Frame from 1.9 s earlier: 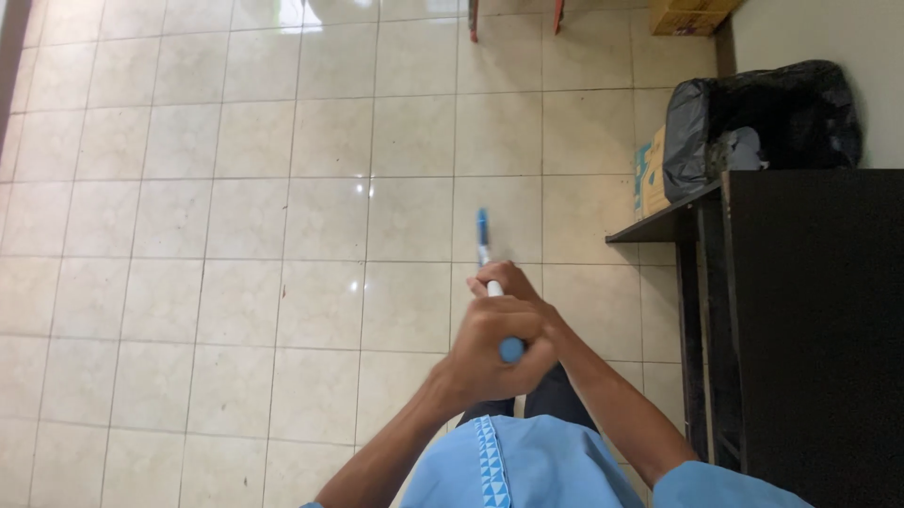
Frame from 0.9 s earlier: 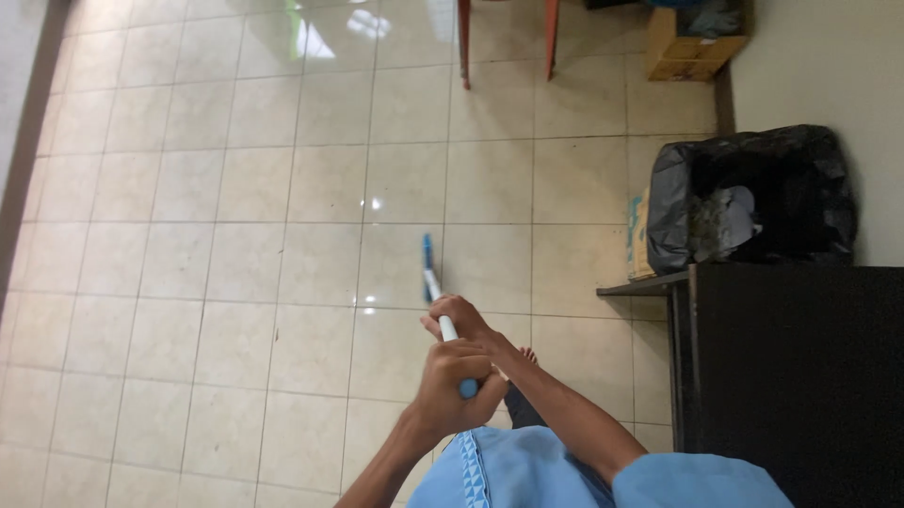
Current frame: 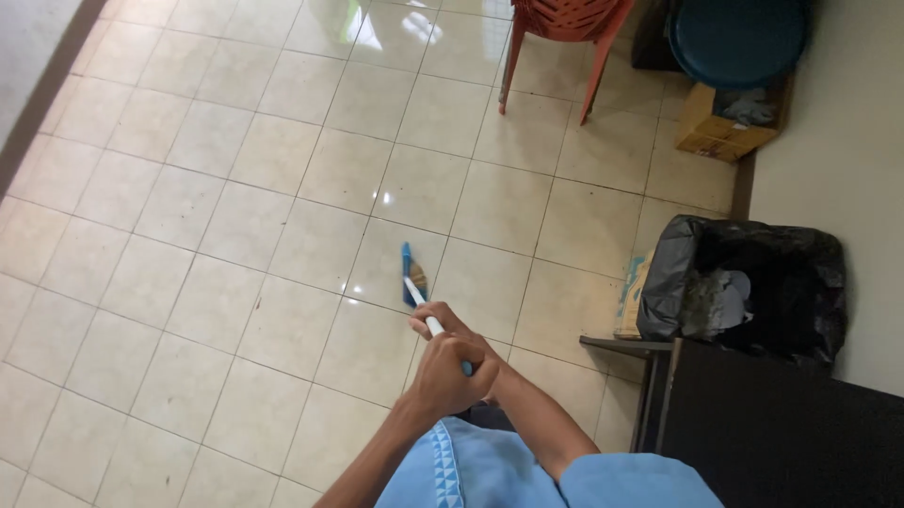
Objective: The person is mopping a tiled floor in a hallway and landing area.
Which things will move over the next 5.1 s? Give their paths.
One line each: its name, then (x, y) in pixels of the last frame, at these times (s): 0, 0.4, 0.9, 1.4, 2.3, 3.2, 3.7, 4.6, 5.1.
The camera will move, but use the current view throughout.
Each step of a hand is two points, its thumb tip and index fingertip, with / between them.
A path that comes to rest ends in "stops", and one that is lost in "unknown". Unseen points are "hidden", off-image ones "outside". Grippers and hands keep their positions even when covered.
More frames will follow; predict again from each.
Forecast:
blue broom with white handle: (422, 303) (495, 243) (523, 206) (408, 158) (513, 138) (561, 107) (353, 121) (292, 145) (390, 50)
left hand: (488, 358)/(476, 377) (518, 308)/(494, 324) (499, 242)/(482, 254) (476, 193)/(467, 202) (582, 157)/(572, 170) (531, 113)/(514, 128) (449, 104)/(444, 115) (393, 133)/(393, 138) (342, 5)/(326, 19)
right hand: (422, 335)/(421, 321) (471, 274)/(487, 273) (494, 246)/(509, 251) (407, 190)/(416, 183) (503, 174)/(511, 163) (542, 158)/(555, 160) (371, 157)/(377, 150) (313, 168)/(304, 156) (397, 117)/(407, 112)

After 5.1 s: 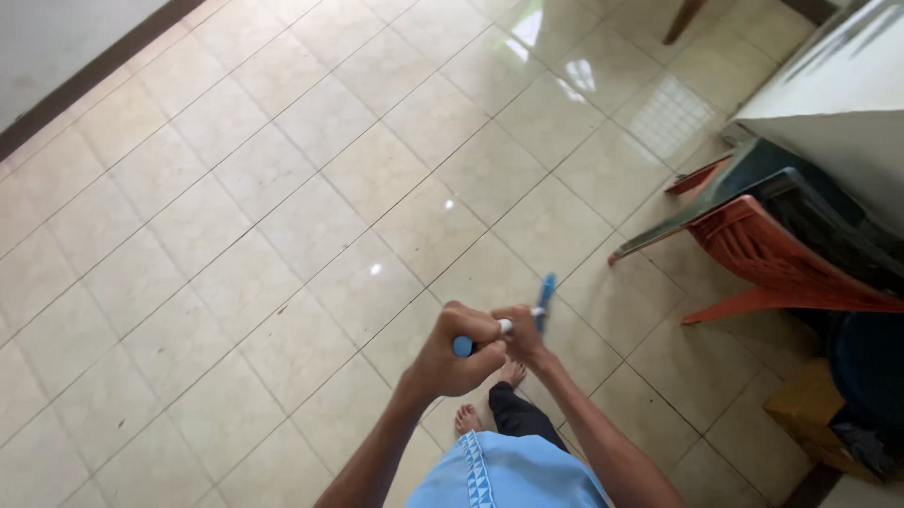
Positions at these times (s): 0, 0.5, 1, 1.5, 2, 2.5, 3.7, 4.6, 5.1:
blue broom with white handle: (520, 320) (563, 285) (449, 241) (547, 249) (421, 173) (574, 153) (614, 89) outside (616, 7)
left hand: (493, 349)/(466, 352) (560, 335)/(538, 345) (546, 319)/(533, 320) (501, 241)/(477, 241) (484, 242)/(472, 247) (525, 142)/(504, 142) (563, 63)/(545, 65) outside outside
right hand: (487, 331)/(502, 332) (532, 303)/(548, 313) (443, 273)/(454, 278) (508, 262)/(523, 273) (411, 203)/(419, 196) (527, 181)/(538, 194) (566, 142)/(571, 143) (551, 66)/(563, 69) (564, 71)/(574, 75)

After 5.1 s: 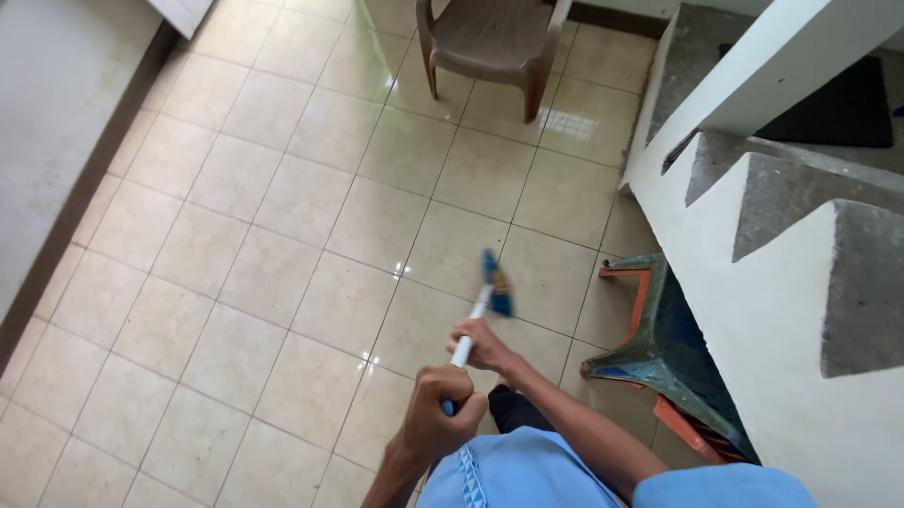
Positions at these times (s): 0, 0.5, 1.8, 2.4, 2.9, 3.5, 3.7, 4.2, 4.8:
blue broom with white handle: (477, 313) (453, 276) (472, 141) (503, 105) (483, 43) (500, 57) (412, 45) (408, 6) (326, 73)
left hand: (478, 395)/(453, 407) (530, 364)/(510, 369) (528, 163)/(506, 177) (556, 106)/(539, 120) (577, 39)/(556, 48) (499, 52)/(487, 64) (472, 33)/(465, 47) outside (389, 11)/(385, 26)
right hand: (454, 346)/(467, 348) (437, 308)/(453, 313) (455, 188)/(473, 197) (493, 165)/(507, 165) (476, 98)/(484, 97) (484, 127)/(497, 125) (420, 94)/(425, 91) (416, 83)/(428, 81) (351, 129)/(362, 125)

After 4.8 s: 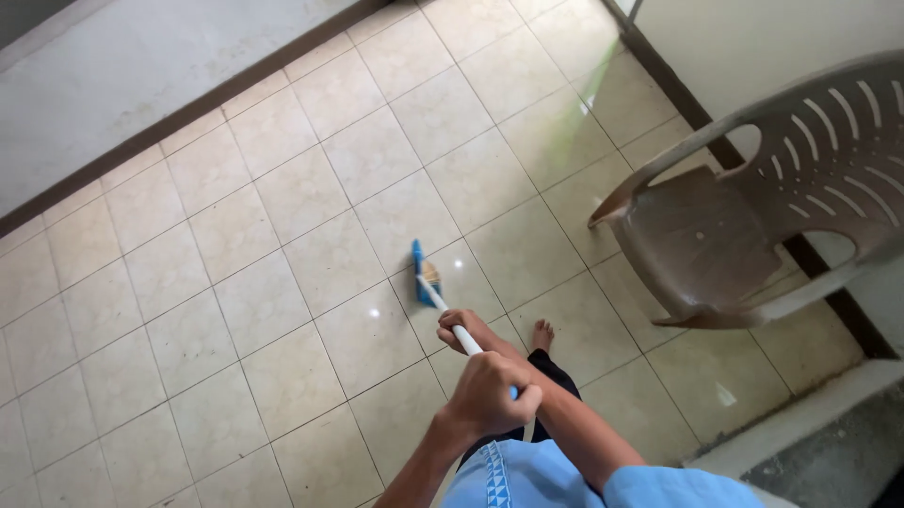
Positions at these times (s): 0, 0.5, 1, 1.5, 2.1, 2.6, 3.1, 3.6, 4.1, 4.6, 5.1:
blue broom with white handle: (444, 309) (573, 237) (477, 223) (580, 107) (464, 117) (573, 33) (592, 32) outside outside outside outside
left hand: (526, 387)/(509, 398) (550, 269)/(528, 282) (572, 273)/(553, 281) (582, 135)/(562, 146) (550, 110)/(538, 125) (584, 19)/(561, 26) (628, 4)/(611, 17) outside outside outside outside
right hand: (440, 333)/(454, 335) (524, 268)/(540, 272) (467, 260)/(483, 266) (542, 160)/(559, 170) (459, 166)/(467, 160) (538, 104)/(552, 108) (557, 107)/(570, 110) (541, 53)/(561, 60) (604, 49)/(616, 51) (482, 30)/(487, 25) outside

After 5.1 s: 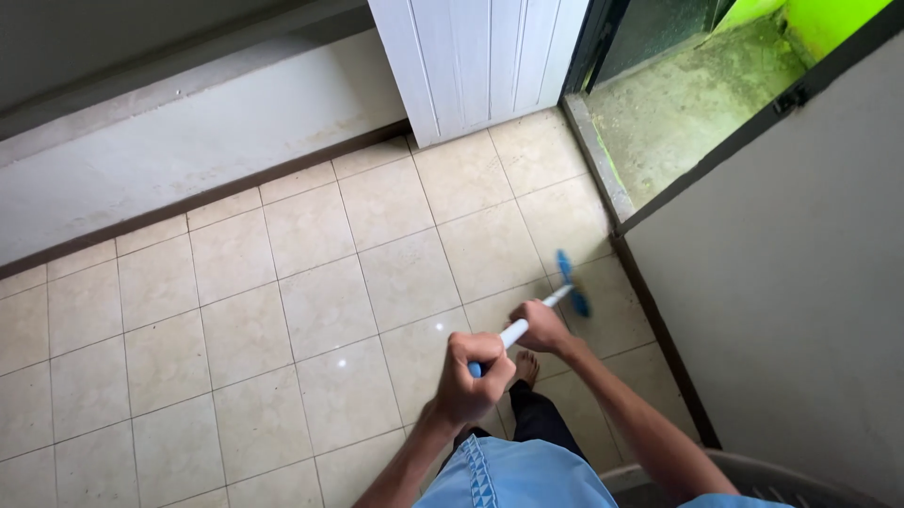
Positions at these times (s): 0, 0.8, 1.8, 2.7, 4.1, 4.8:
blue broom with white handle: (540, 308) (439, 295) (417, 233) (537, 119) (445, 85) (460, 31)
left hand: (505, 362)/(488, 375) (553, 320)/(542, 333) (504, 237)/(494, 251) (551, 115)/(544, 131) (437, 79)/(428, 94) outside/(445, 21)
right hand: (507, 333)/(517, 331) (433, 320)/(448, 320) (415, 269)/(426, 265) (517, 184)/(526, 182) (438, 152)/(449, 151) (460, 95)/(465, 91)

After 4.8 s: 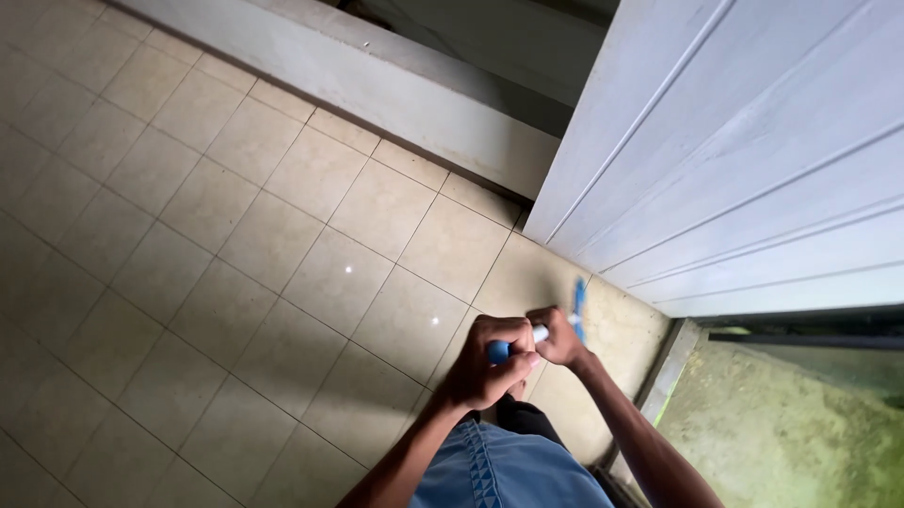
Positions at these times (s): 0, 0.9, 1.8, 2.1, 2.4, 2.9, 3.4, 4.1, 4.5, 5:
blue broom with white handle: (554, 327) (403, 317) (324, 289) (271, 307) (274, 335) (239, 271) (397, 200) (232, 190) (334, 164) (226, 184)
left hand: (534, 357)/(508, 368) (498, 389)/(473, 403) (410, 333)/(390, 353) (313, 341)/(297, 359) (269, 333)/(257, 352) (300, 293)/(279, 309) (317, 190)/(311, 201) (298, 215)/(276, 229) (264, 150)/(252, 149) (218, 203)/(194, 217)
right hand: (521, 340)/(532, 336) (408, 334)/(424, 335) (343, 305)/(351, 308) (302, 332)/(314, 332) (282, 345)/(285, 338) (269, 307)/(286, 301) (383, 233)/(387, 239) (248, 226)/(264, 225) (336, 207)/(348, 213) (248, 228)/(262, 228)

